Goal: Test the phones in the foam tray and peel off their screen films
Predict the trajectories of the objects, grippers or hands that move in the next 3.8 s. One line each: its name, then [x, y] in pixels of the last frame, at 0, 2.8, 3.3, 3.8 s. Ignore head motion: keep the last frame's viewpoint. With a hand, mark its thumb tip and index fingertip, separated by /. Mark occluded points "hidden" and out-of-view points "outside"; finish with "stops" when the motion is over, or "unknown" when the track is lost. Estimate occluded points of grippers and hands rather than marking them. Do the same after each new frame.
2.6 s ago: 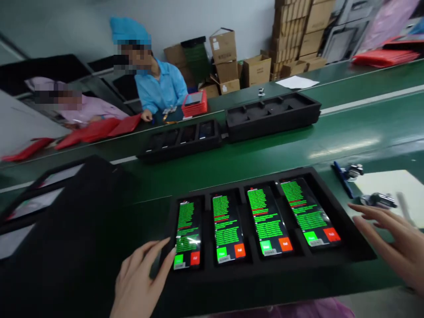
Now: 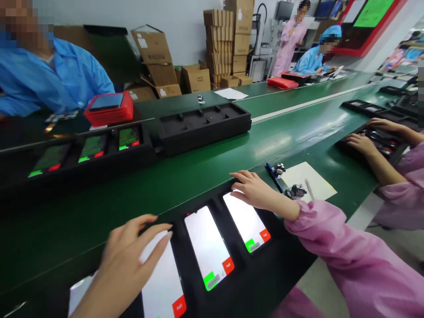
right hand: [231, 194]/[233, 192] [245, 243]/[247, 245] outside/[248, 312] [218, 259]/[224, 267]

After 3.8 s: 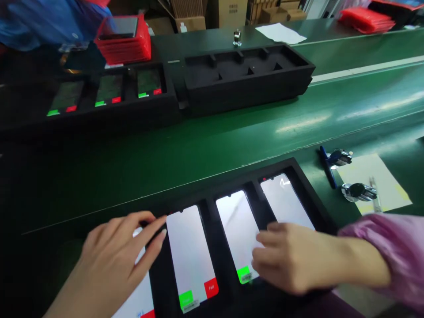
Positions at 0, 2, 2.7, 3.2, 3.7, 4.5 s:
clear screen film with label: [191, 257] [181, 248] [180, 220] [191, 260] stops
clear screen film with label: [137, 287] [137, 287] [137, 287] [137, 287] [137, 287] [68, 262]
left hand: [161, 239]/[171, 227] [94, 256]/[111, 242] unknown
right hand: [259, 257]/[264, 266] [189, 245]/[184, 253] [181, 229]/[189, 227] outside outside [96, 243]/[109, 239]

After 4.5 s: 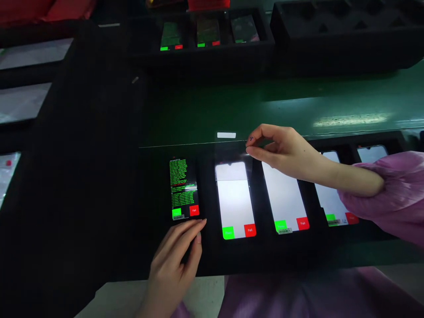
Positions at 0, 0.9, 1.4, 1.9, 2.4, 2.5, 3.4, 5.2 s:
black smartphone: [335, 196] [335, 196] [335, 196] [335, 196] [335, 196] [335, 196] [335, 196] outside
clear screen film with label: [229, 155] [251, 194] [251, 194] [251, 194] [251, 194] [251, 194] [251, 194] hidden
right hand: [245, 149]/[250, 150] [364, 245]/[343, 223] outside/[423, 212] [398, 180]/[371, 171] outside/[418, 194] outside outside/[423, 190] outside

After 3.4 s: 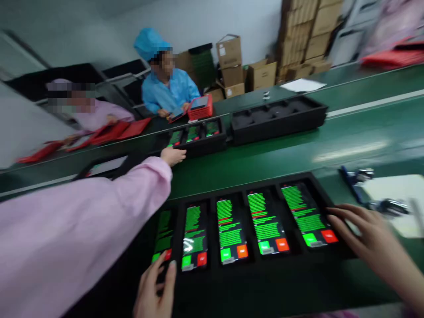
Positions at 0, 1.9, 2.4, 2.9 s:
black smartphone: [231, 229] hidden hidden [248, 111]
black smartphone: [268, 221] [293, 119] [270, 99] [270, 99]
left hand: [170, 269]/[166, 258] [187, 106]/[193, 111] unknown
right hand: [337, 225]/[326, 214] [291, 104]/[279, 113] [269, 116]/[271, 114] [280, 127]/[284, 124]

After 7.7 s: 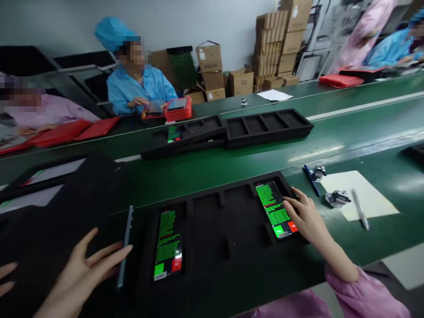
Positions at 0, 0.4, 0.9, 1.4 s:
black smartphone: [168, 244] [168, 244] [170, 240] [173, 237]
right hand: [283, 202]/[279, 200] [278, 201]/[275, 191] [282, 202]/[278, 188] [285, 207]/[279, 202]

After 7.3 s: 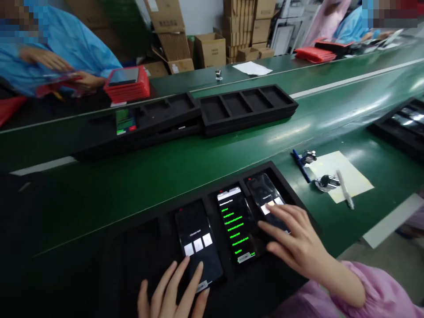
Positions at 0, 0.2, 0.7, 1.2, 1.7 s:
right hand: [265, 238]/[258, 222] [247, 261]/[243, 240] [253, 260]/[246, 245] [253, 255]/[246, 244] [255, 253]/[246, 245]

